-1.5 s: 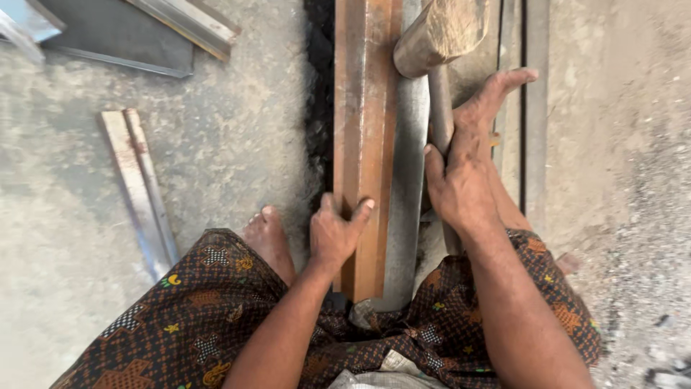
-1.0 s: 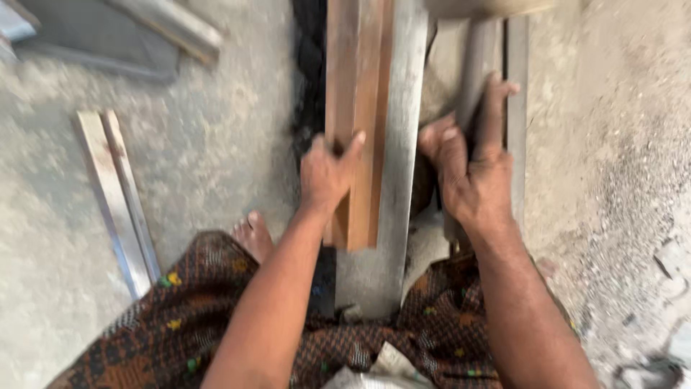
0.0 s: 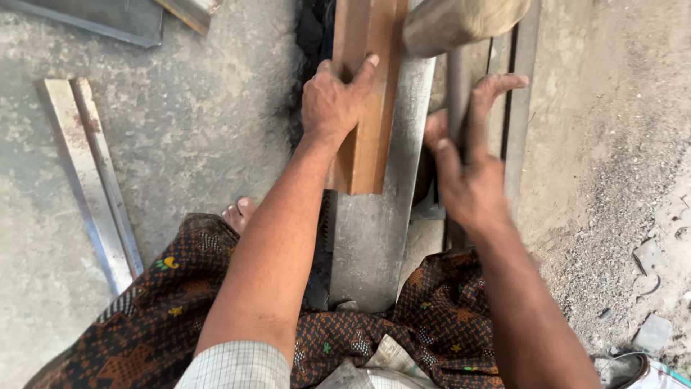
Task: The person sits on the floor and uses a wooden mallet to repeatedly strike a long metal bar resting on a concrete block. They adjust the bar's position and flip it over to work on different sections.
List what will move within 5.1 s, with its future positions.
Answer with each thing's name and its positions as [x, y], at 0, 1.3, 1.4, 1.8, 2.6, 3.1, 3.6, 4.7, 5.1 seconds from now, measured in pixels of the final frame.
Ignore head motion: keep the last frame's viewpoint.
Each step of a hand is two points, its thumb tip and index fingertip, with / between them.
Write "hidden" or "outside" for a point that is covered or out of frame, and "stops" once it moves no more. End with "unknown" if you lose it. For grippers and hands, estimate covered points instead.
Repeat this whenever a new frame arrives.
wooden mallet: [459, 59] [441, 178] [427, 167] [468, 214] [485, 192] [521, 188] [536, 188] [568, 190] [556, 177]
rusty folded metal bar: [369, 54] [364, 89] [361, 85] [363, 87] [374, 38] outside outside [364, 46] [366, 44]
left hand: [376, 64]/[336, 77] [354, 67]/[349, 53] [345, 69]/[359, 45] [350, 56]/[347, 43] [387, 65]/[333, 52] [397, 72]/[366, 6] [342, 59]/outside outside outside
right hand: [457, 144]/[495, 95] [425, 242]/[457, 201] [430, 246]/[459, 206] [427, 265]/[440, 240] [463, 266]/[489, 227] [495, 246]/[505, 222] [508, 243]/[524, 220] [519, 240]/[546, 217] [513, 237]/[540, 210]

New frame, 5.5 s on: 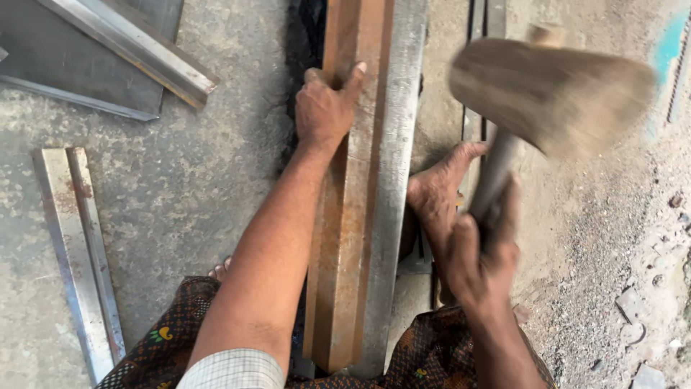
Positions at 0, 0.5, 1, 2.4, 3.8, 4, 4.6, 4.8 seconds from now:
wooden mallet: [518, 124] [435, 85] [446, 62] outside [460, 66] [463, 60] [461, 25] [456, 34]
right hand: [467, 220]/[508, 181] [430, 180]/[453, 133] [426, 155]/[465, 113] [446, 37]/[480, 1] outside outside outside outside

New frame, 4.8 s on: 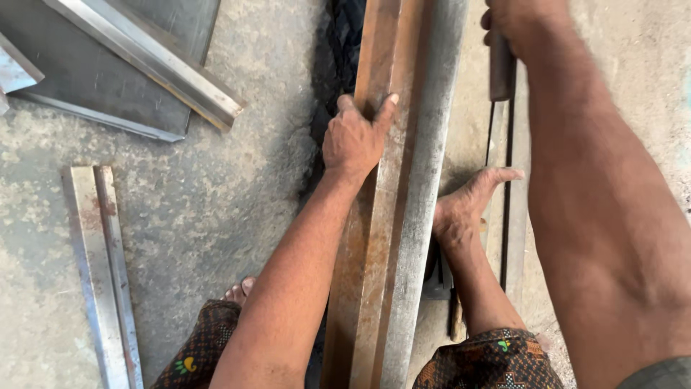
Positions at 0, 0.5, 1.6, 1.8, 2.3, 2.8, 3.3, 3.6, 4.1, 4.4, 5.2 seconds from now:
wooden mallet: [501, 67] [486, 75] [481, 175] [481, 159] [525, 123] [511, 127] [470, 156] [471, 175] [463, 217] [489, 254] [433, 297]
rusty folded metal bar: [383, 168] [372, 176] [370, 173] [367, 169] [375, 140] [378, 143] [374, 152] [378, 161] [371, 170] [374, 174] hidden
left hand: [397, 101]/[352, 109] [391, 100]/[348, 107] [389, 240]/[354, 237] [382, 231]/[344, 232] [387, 152]/[348, 163] [384, 143]/[345, 153] [383, 139]/[345, 150] [382, 140]/[345, 149] [376, 138]/[341, 146] [365, 145]/[348, 139] unknown
right hand: outside/[505, 4] [482, 93]/[498, 67] [464, 258]/[494, 220] [475, 241]/[511, 197] [497, 166]/[548, 131] [484, 187]/[515, 147] [467, 234]/[499, 195] [456, 265]/[491, 226] [456, 310]/[489, 273] [467, 338]/[496, 299] [442, 386]/[458, 347]

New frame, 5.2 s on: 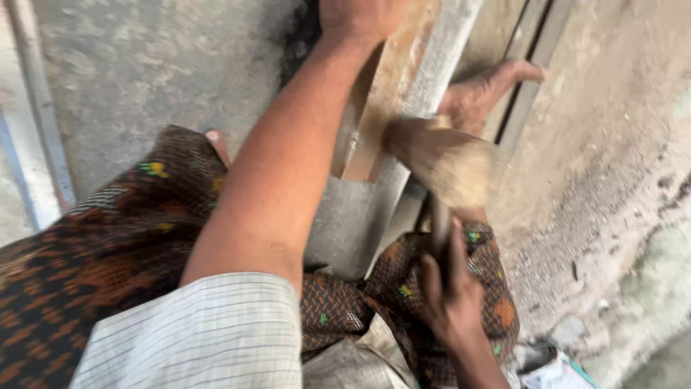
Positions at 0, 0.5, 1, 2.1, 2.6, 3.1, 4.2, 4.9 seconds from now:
wooden mallet: [443, 178] [420, 222] [466, 264] [618, 266] [589, 215] [564, 200] [557, 243] [593, 315]
silver folded metal bar with rust spots: [30, 119] [30, 119] [30, 119] [30, 119] [30, 119] [85, 182] outside [526, 82]
right hand: [428, 261]/[456, 228] [430, 286]/[449, 252] [450, 325]/[475, 294] [635, 94]/[544, 78] [597, 51]/[562, 30] [568, 41]/[515, 5] [573, 44]/[536, 77] [632, 114]/[564, 50]

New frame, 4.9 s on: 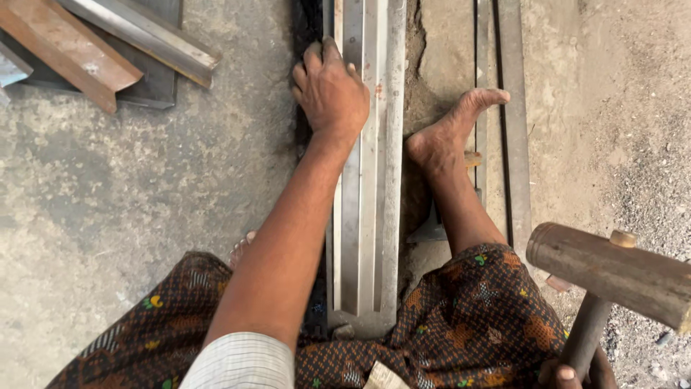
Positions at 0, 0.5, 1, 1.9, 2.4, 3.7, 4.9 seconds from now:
wooden mallet: [602, 294] [585, 275] [587, 270] [587, 286] [581, 272] [594, 221] outside
silver folded metal bar with rust spots: [360, 135] [356, 166] [348, 190] [346, 174] [339, 176] [315, 105] [313, 45]
left hand: [351, 68]/[327, 42] [360, 175]/[351, 93] [360, 165]/[349, 106] [364, 177]/[359, 106] [359, 167]/[350, 94] [338, 115]/[304, 93] [334, 46]/[331, 77]
right hand: [511, 101]/[446, 79] [554, 348]/[562, 323] [555, 343]/[560, 321] [553, 355]/[563, 328] [547, 340]/[564, 310] [556, 301]/[580, 274] outside

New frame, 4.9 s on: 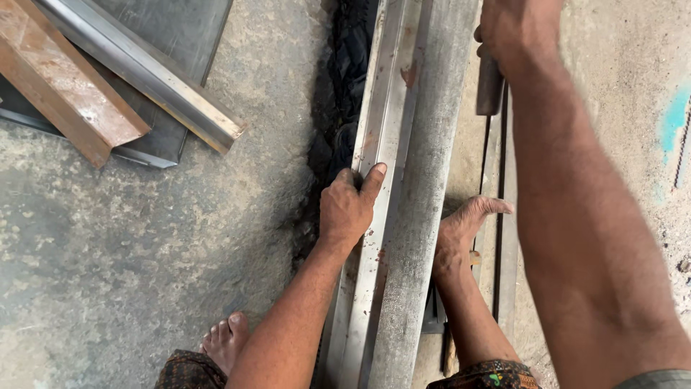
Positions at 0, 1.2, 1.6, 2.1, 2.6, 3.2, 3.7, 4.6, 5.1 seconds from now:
wooden mallet: [490, 81] [497, 75] [493, 97] [493, 121] [491, 151] [459, 211] [461, 264] [466, 220] [469, 200]
silver folded metal bar with rust spots: [376, 178] [372, 203] [372, 207] [368, 208] [369, 211] [363, 224] [358, 227] [375, 242] [378, 232]
left hand: [383, 171]/[362, 190] [385, 173]/[358, 187] [384, 175]/[359, 191] [385, 175]/[359, 190] [385, 173]/[358, 186] [381, 172]/[356, 185] [379, 169]/[349, 177] [379, 271]/[355, 274] [382, 276]/[351, 286]
right hand: outside/[488, 6] [487, 101]/[516, 57] [471, 141]/[509, 91] [472, 192]/[513, 142] [466, 243]/[509, 198] [448, 301]/[491, 263] [446, 346]/[467, 322] [419, 328]/[442, 284] [455, 288]/[490, 246]

